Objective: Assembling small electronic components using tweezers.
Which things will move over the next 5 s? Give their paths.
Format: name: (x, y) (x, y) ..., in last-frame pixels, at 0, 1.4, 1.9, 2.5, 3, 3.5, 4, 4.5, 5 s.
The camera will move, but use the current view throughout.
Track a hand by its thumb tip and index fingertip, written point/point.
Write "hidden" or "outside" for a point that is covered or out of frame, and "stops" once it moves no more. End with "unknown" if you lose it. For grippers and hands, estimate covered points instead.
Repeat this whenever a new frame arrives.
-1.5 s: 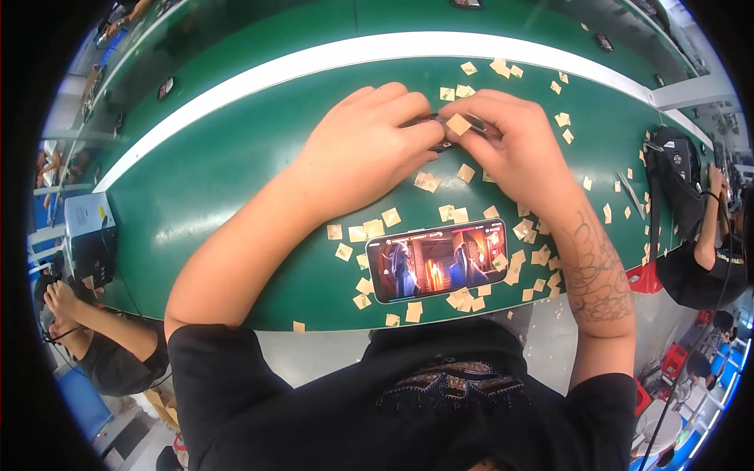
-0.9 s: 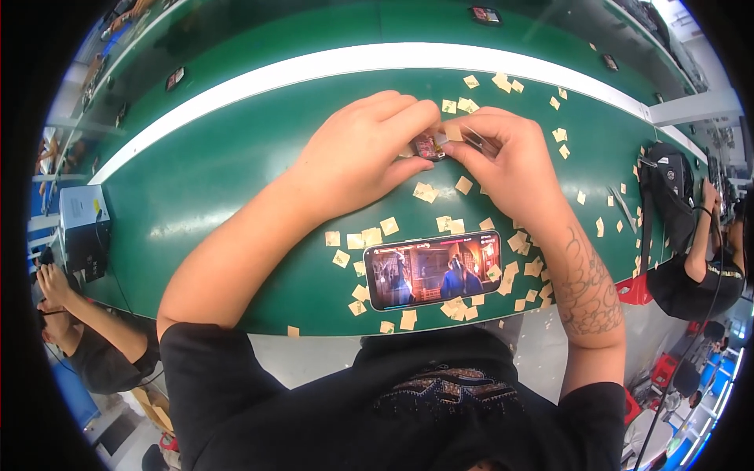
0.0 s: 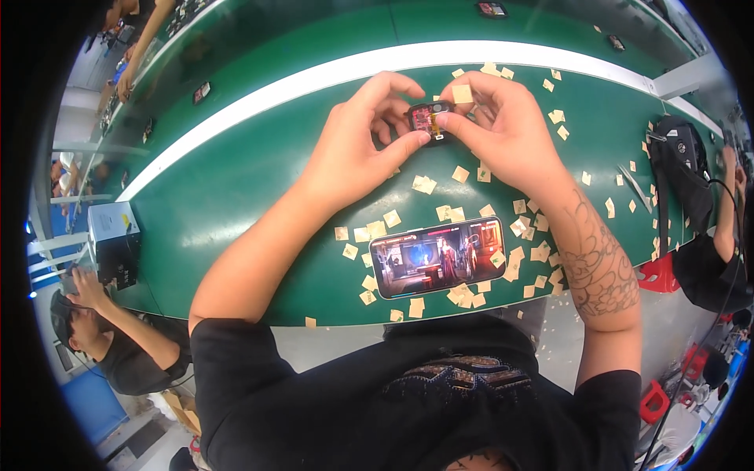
metal tweezers: (483, 111) hidden hidden (447, 120) (473, 125) (473, 120) (487, 113) (467, 130) (472, 118)
small black electronic module: (431, 121) outside stops
small black electronic module: (201, 92) (316, 74) (392, 119) (358, 129) (394, 120) (402, 131) (408, 132) (400, 133) (395, 135)
left hand: (422, 138)/(417, 107) (322, 78)/(320, 48) (410, 138)/(427, 84) (419, 134)/(442, 86) (413, 141)/(430, 86) (418, 154)/(428, 116) (418, 156)/(429, 134) (419, 156)/(428, 131) (421, 157)/(425, 120)
right hand: (438, 122)/(445, 109) (450, 89)/(459, 95) (461, 123)/(451, 116) (459, 122)/(452, 114) (454, 129)/(442, 111) (449, 127)/(450, 112) (463, 129)/(455, 118) (452, 132)/(441, 116) (449, 137)/(445, 123)

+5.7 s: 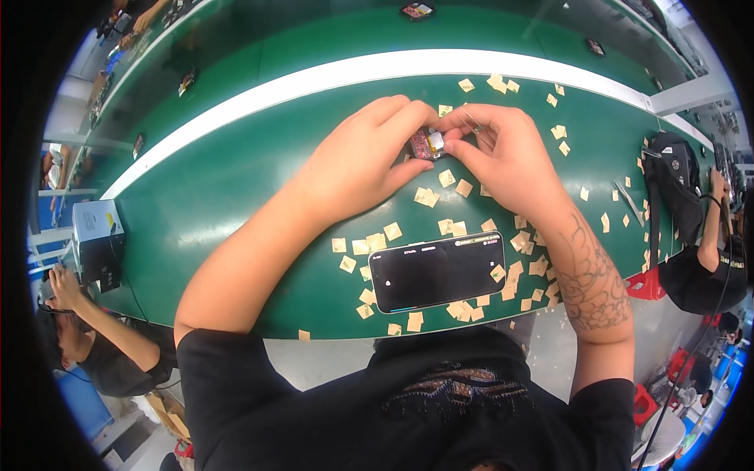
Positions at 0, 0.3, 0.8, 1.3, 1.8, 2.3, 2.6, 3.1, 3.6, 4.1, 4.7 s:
metal tweezers: (474, 131) (490, 126) (479, 133) (468, 140) (468, 145) (455, 143) (463, 140) (459, 145) (478, 111) (483, 137) (488, 130)
left hand: (423, 166)/(432, 125) (420, 166)/(436, 127) (421, 168)/(441, 130) (420, 165)/(438, 122) (420, 165)/(440, 119) (417, 164)/(436, 134) (418, 169)/(430, 144) (420, 168)/(428, 141) (419, 167)/(430, 127) (422, 167)/(437, 117) (420, 173)/(434, 150)
right hand: (451, 142)/(445, 131) (456, 129)/(444, 123) (478, 123)/(455, 126) (482, 140)/(471, 136) (483, 148)/(481, 143) (465, 144)/(463, 137) (474, 140)/(475, 135) (462, 146)/(461, 137) (479, 113)/(476, 111) (458, 132)/(464, 125) (460, 144)/(456, 134)

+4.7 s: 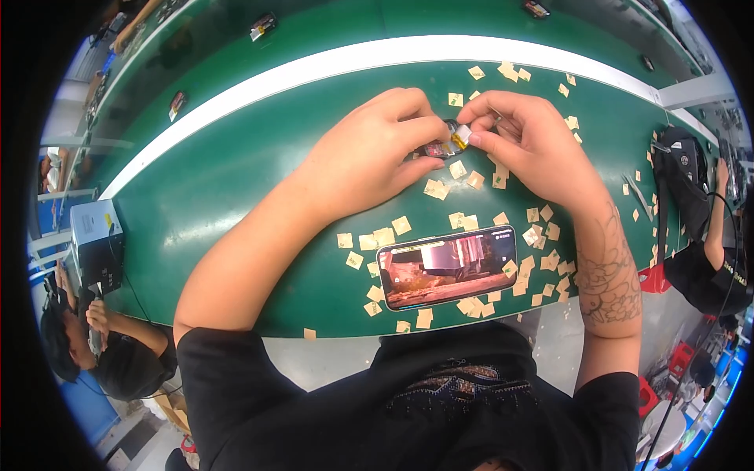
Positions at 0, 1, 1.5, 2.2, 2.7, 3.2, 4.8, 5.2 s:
metal tweezers: (500, 120) (487, 122) (497, 97) (509, 65) (489, 68) (491, 68) (470, 106) (462, 123)
small black electronic module: (445, 141) (436, 141) (433, 144) (466, 141) (451, 109) (436, 29) outside outside
small black electronic module: (262, 26) (262, 26) (262, 26) (262, 26) (262, 26) (262, 26) (447, 115) (431, 120)
left hand: (429, 164)/(443, 140) (432, 161)/(439, 122) (434, 162)/(439, 120) (429, 157)/(447, 137) (416, 122)/(414, 106) (417, 44)/(419, 26) (420, 148)/(435, 92) (421, 139)/(438, 98)
right hand: (471, 134)/(466, 124) (461, 142)/(456, 125) (462, 135)/(456, 126) (501, 73)/(487, 71) (490, 70)/(475, 67) (494, 71)/(486, 68) (477, 112)/(459, 102) (482, 127)/(471, 117)

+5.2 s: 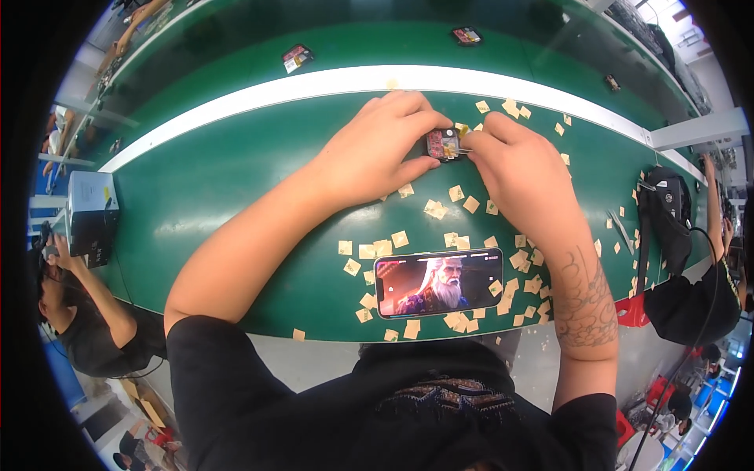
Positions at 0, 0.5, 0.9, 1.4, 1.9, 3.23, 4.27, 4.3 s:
metal tweezers: (465, 151) (486, 132) (497, 119) (479, 161) (493, 150) (488, 151) (476, 156) (476, 157)
small black electronic module: (443, 144) (449, 145) (451, 144) (451, 146) (454, 151) (449, 158) stops
left hand: (426, 161)/(447, 125) (425, 158)/(448, 125) (423, 160)/(448, 125) (424, 165)/(448, 126) (427, 170)/(446, 133) (429, 171)/(442, 144) (426, 173)/(447, 139) (426, 173)/(447, 139)
right hand: (483, 156)/(474, 146) (486, 141)/(480, 127) (499, 124)/(498, 123) (468, 172)/(463, 149) (472, 158)/(470, 143) (463, 157)/(458, 142) (453, 171)/(458, 164) (453, 171)/(459, 165)

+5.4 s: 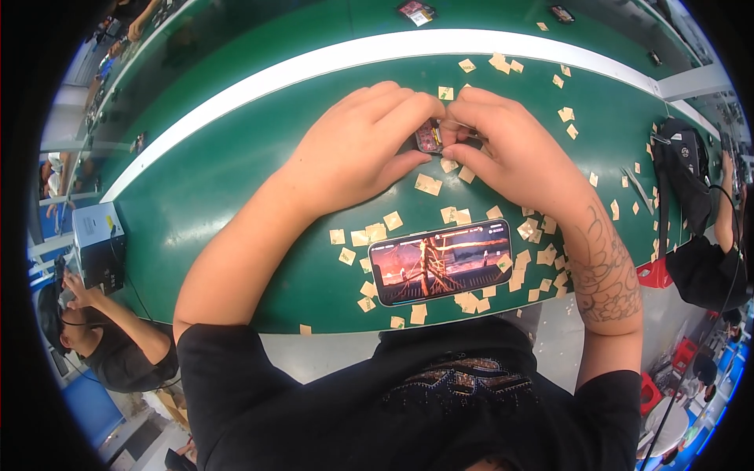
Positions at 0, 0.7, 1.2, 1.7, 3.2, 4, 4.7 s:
metal tweezers: (467, 130) (461, 132) (467, 138) (481, 123) hidden hidden (464, 120)
small black electronic module: (430, 137) (433, 136) (434, 142) (436, 137) outside outside outside
small black electronic module: (416, 12) (416, 12) (416, 12) (416, 12) (416, 12) (464, 54) (429, 115)
left hand: (417, 155)/(437, 116) (416, 157)/(436, 117) (416, 157)/(432, 116) (417, 155)/(433, 114) outside (455, 72)/(465, 25) (427, 136)/(443, 80)
right hand: (449, 149)/(455, 138) (452, 144)/(456, 134) (456, 147)/(462, 135) (463, 131)/(458, 119) (495, 64)/(485, 62) (481, 82)/(466, 78) (463, 121)/(460, 111)

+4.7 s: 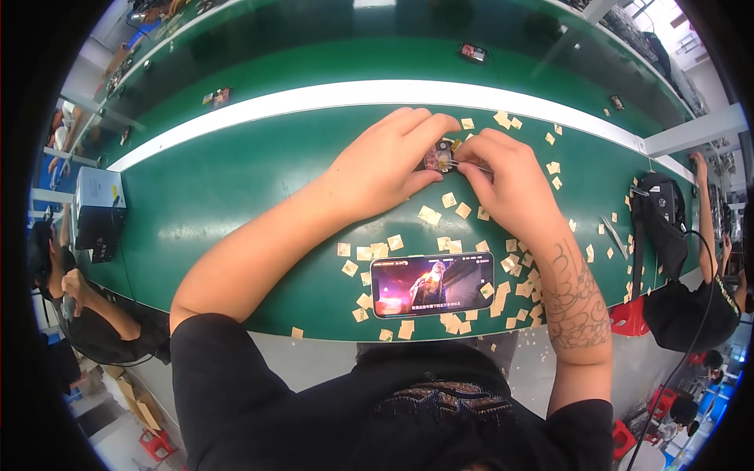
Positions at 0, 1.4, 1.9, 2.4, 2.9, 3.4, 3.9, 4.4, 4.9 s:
metal tweezers: (467, 165) (489, 160) (479, 164) (472, 162) (482, 155) (481, 154) (490, 140) stops
small black electronic module: (439, 157) (451, 165) (444, 166) (437, 167) (453, 166) (459, 157) (459, 62) stops
small black electronic module: (220, 98) (220, 98) (220, 98) (220, 98) (220, 98) (220, 98) (272, 84) (321, 76) (330, 74)
left hand: (433, 175)/(456, 128) (424, 188)/(438, 168) (429, 189)/(438, 161) (431, 187)/(438, 156) (433, 186)/(441, 152) (432, 161)/(435, 139) (366, 51)/(368, 31) (308, 86)/(318, 55) (315, 81)/(327, 55)
right hand: (465, 166)/(464, 157) (473, 167)/(465, 153) (458, 172)/(456, 158) (457, 172)/(455, 161) (464, 161)/(464, 147) (453, 159)/(453, 147) (475, 134)/(471, 133) (476, 133)/(471, 133) (474, 133)/(465, 124)

